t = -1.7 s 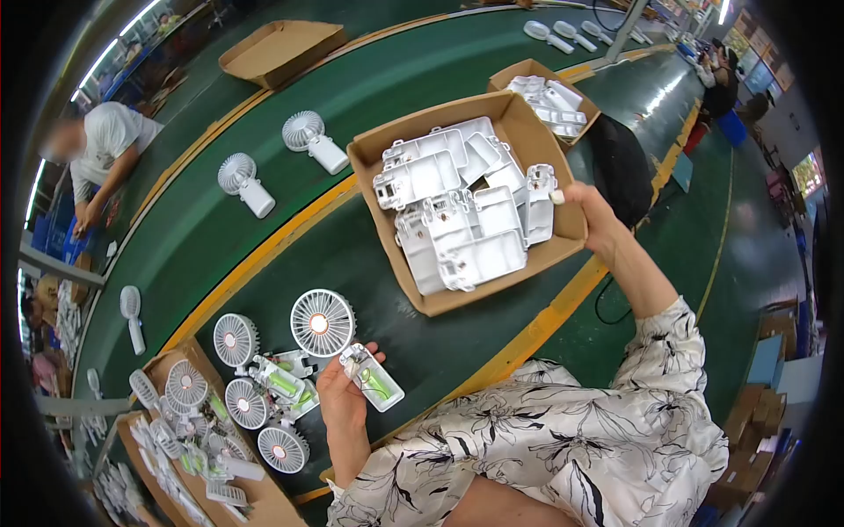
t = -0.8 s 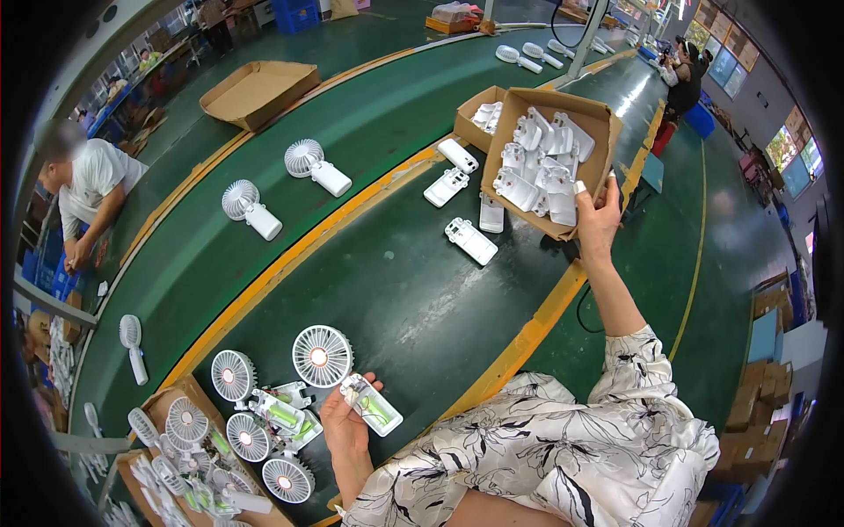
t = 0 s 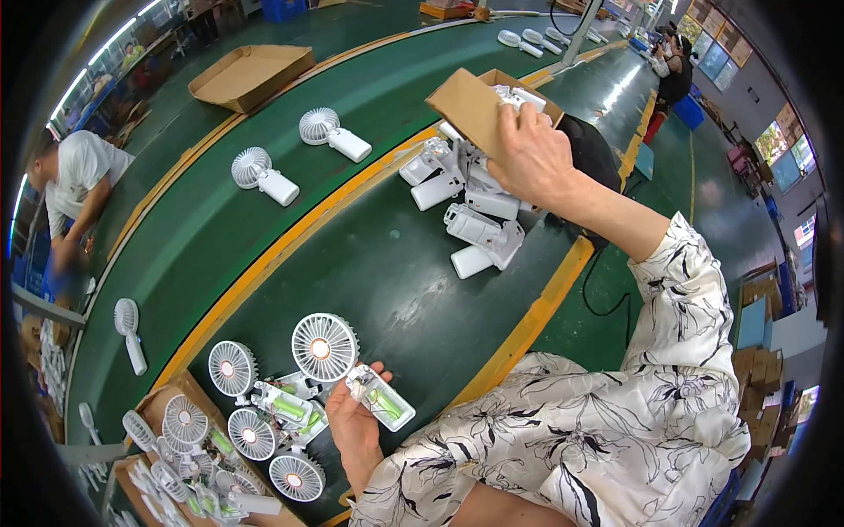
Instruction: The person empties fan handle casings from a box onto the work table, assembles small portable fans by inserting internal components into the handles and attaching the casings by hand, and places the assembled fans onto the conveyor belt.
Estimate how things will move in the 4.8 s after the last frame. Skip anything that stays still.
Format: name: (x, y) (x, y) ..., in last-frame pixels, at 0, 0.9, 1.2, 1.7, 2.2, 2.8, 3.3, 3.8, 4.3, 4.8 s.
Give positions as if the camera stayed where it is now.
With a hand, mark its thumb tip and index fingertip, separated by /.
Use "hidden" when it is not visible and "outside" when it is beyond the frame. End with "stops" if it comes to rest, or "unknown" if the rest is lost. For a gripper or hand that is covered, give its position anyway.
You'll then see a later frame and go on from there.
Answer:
brown cardboard box: (472, 112) (249, 277) (194, 329) (191, 284) hidden hidden hidden hidden hidden hidden
white handheld fan: (340, 365) (355, 354) (353, 354) (361, 356) (348, 359) (353, 353) (374, 315) (367, 317) (366, 326) (376, 329)
white handle casing: hidden hidden hidden hidden hidden hidden hidden (408, 175) (400, 295) (425, 309)
left hand: (360, 386)/(361, 365) (374, 378)/(379, 365) (372, 381)/(377, 367) (379, 382)/(383, 371) (367, 392)/(372, 378) (366, 375)/(374, 361) (390, 329)/(396, 319) (381, 337)/(386, 321) (380, 343)/(385, 330) (391, 340)/(396, 330)
right hand: (500, 161)/(510, 107) (352, 213)/(358, 221) (294, 268)/(292, 265) (195, 95)/(194, 98) (78, 360)/(58, 338) (416, 220)/(403, 200) (483, 196)/(473, 189) (402, 177)/(391, 175) (431, 294)/(400, 280) (454, 319)/(435, 291)

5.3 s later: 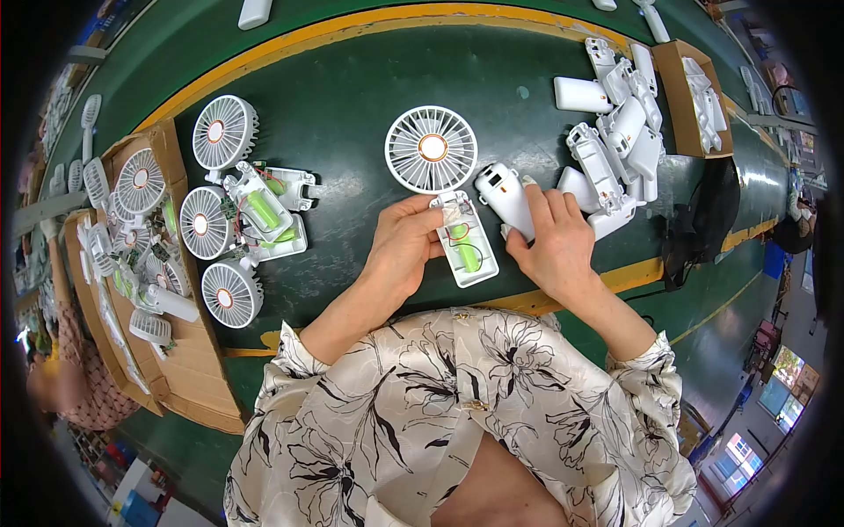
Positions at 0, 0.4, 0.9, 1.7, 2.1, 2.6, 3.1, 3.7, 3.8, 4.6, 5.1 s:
white handheld fan: (440, 179) (444, 179) (446, 179) (436, 180) (411, 175) (423, 175) (423, 139) outside outside stops
white handheld fan: (229, 141) (229, 141) (229, 141) (229, 141) (229, 141) (229, 141) (229, 141) (229, 141) (229, 141) (216, 145) (302, 92)
white handle casing: (508, 202) (485, 272) (465, 236) (459, 237) (450, 232) (457, 228) (468, 186) outside outside stops
left hand: (446, 210)/(461, 199) (445, 203)/(464, 200) (422, 179)/(455, 185) (453, 198)/(462, 195) (448, 207)/(456, 179) (460, 216)/(467, 184) (454, 194)/(449, 152) (427, 263)/(441, 228) (424, 264)/(440, 230) (268, 245)/(257, 222) (336, 265)/(331, 247)
right hand: (523, 232)/(533, 188) (499, 312)/(508, 251) (474, 268)/(484, 216) (464, 262)/(476, 212) (454, 247)/(472, 233) (458, 244)/(459, 219) (470, 200)/(469, 181) outside (263, 72)/(271, 29) (207, 156)/(210, 98) (272, 87)/(316, 10)

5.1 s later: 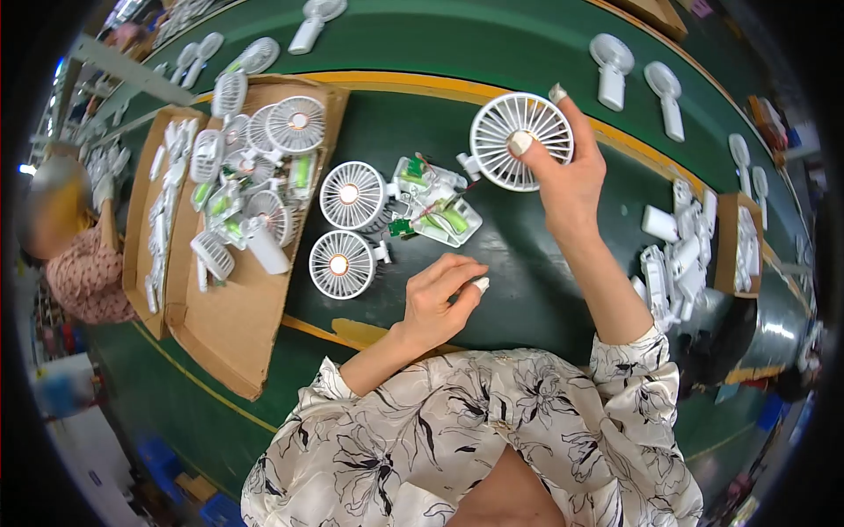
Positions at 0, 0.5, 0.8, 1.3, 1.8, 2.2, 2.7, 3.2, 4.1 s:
white handheld fan: (514, 148) (643, 222) (669, 229) (661, 227) (659, 233) (624, 243) (586, 249) (561, 222) (568, 242)
white handheld fan: (353, 261) (413, 263) (372, 257) (360, 261) stops
left hand: (474, 283)/(482, 268) (509, 274)/(524, 252) (447, 259)/(463, 239) (573, 249)/(582, 204) (587, 273)/(589, 266) (568, 268)/(572, 253) (580, 288)/(588, 269) (569, 237)/(571, 248) (572, 264)/(570, 265)
right hand: (518, 137)/(554, 100) (665, 222)/(673, 210) (690, 231)/(700, 222) (684, 233)/(696, 217) (701, 244)/(708, 214) (668, 239)/(669, 205) (621, 216)/(615, 199) (622, 234)/(632, 209) (586, 267)/(594, 264)

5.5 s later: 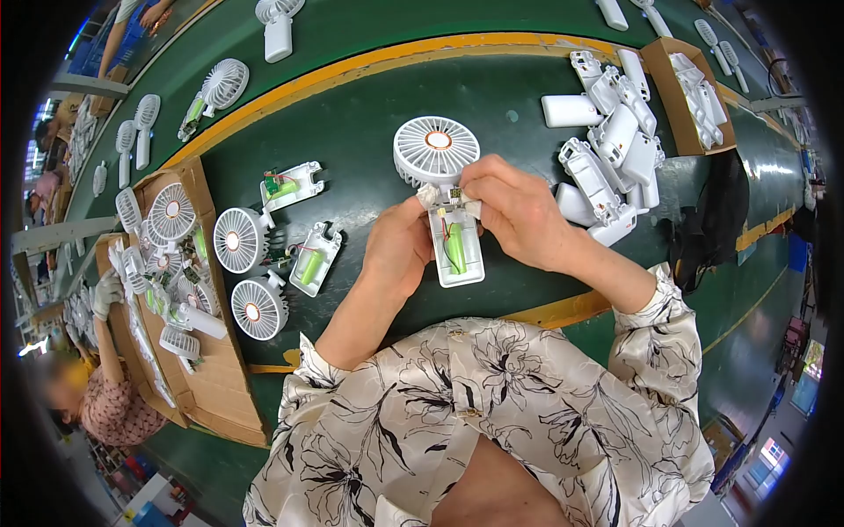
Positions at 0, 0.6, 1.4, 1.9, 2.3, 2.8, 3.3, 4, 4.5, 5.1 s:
white handheld fan: (443, 182) (439, 185) (434, 182) (437, 185) (440, 187) (441, 187) (401, 168) (383, 175) (418, 194) (411, 186)
white handheld fan: (219, 90) (219, 90) (219, 90) (219, 90) (219, 90) (219, 90) (219, 90) (219, 90) (334, 20) (260, 205)
left hand: (426, 189)/(450, 186) (423, 190)/(452, 192) (422, 191)/(445, 191) (426, 204)/(444, 203) (442, 220)/(451, 211) (442, 214)/(454, 211) (423, 193)/(430, 178) (405, 197)/(412, 184) (427, 222)/(438, 214) (401, 207)/(413, 205)
right hand: (485, 206)/(478, 198) (485, 200)/(468, 197) (476, 203)/(460, 195) (472, 231)/(467, 218) (474, 237)/(468, 221) (471, 219)/(466, 214) (446, 247)/(458, 165) (415, 202)/(430, 146) (345, 50)/outside (278, 259)/(254, 174)

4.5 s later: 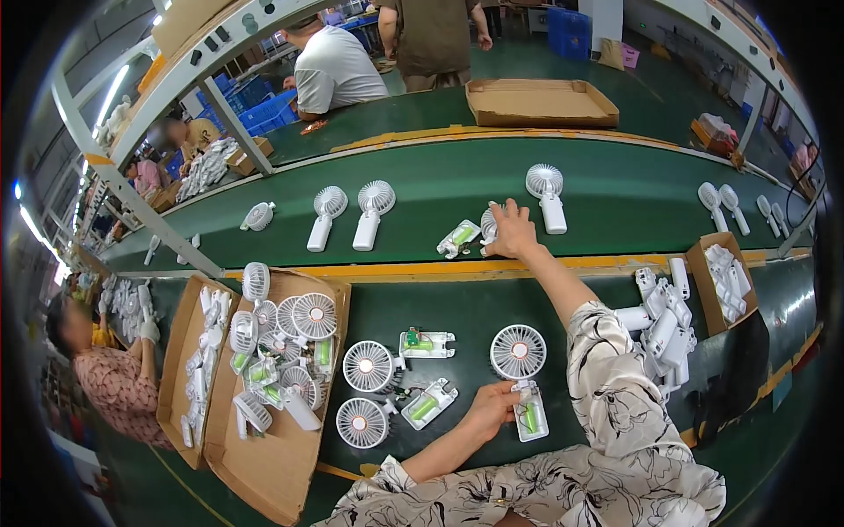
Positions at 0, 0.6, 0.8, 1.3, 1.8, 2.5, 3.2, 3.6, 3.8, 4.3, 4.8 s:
white handheld fan: (522, 373) (518, 366) (522, 373) (522, 371) (518, 368) (520, 368) (539, 386) (520, 387) (521, 387) (519, 385) (528, 388)
white handheld fan: (488, 228) (406, 347) (422, 350) stops
white handle casing: (603, 372) (603, 372) (603, 372) (603, 372) (603, 372) (603, 372) (603, 372) (603, 372) (596, 375) (574, 404) (577, 402)
white handle casing: (632, 319) (632, 319) (632, 319) (616, 313) (581, 339) stops
left hand: (525, 393)/(531, 389) (508, 380)/(514, 380) (523, 389)/(529, 384) (525, 389)/(532, 384) (525, 388)/(531, 383) (525, 389)/(529, 381) (534, 408)/(540, 403) (521, 408)/(529, 404) (520, 407)/(529, 403) (523, 405)/(530, 400) (530, 407)/(539, 401)
right hand: (489, 253)/(494, 203) (421, 390)/(426, 327) (554, 370)/(556, 343) (630, 317)/(615, 298) (592, 366)/(576, 345) (560, 410)/(558, 371) (560, 441)/(546, 430) (607, 403)/(594, 381) (612, 381)/(603, 361) (583, 415)/(584, 385) (583, 423)/(592, 391)

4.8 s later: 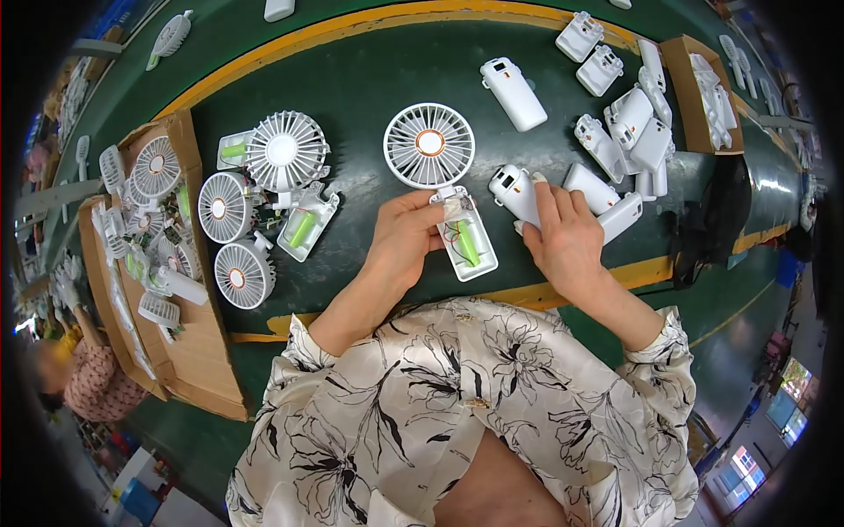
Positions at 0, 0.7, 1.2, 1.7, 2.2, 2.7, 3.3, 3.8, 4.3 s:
white handle casing: (520, 198) (509, 208) (516, 194) (506, 218) (464, 230) (459, 226) (466, 227) (468, 225) (468, 218)
left hand: (447, 206)/(460, 196) (447, 204)/(459, 195) (448, 211)/(460, 202) (445, 206)/(459, 198) (426, 180)/(455, 186) (427, 179)/(458, 186) (451, 189)/(461, 191) (451, 195)/(464, 184) (461, 201)/(468, 177)
right hand: (531, 229)/(542, 184) (513, 232)/(525, 178) (518, 215)/(534, 173) (510, 245)/(523, 192) (478, 261)/(486, 211) (469, 251)/(481, 210) (476, 245)/(497, 203) (453, 245)/(454, 233) (454, 232)/(450, 215)

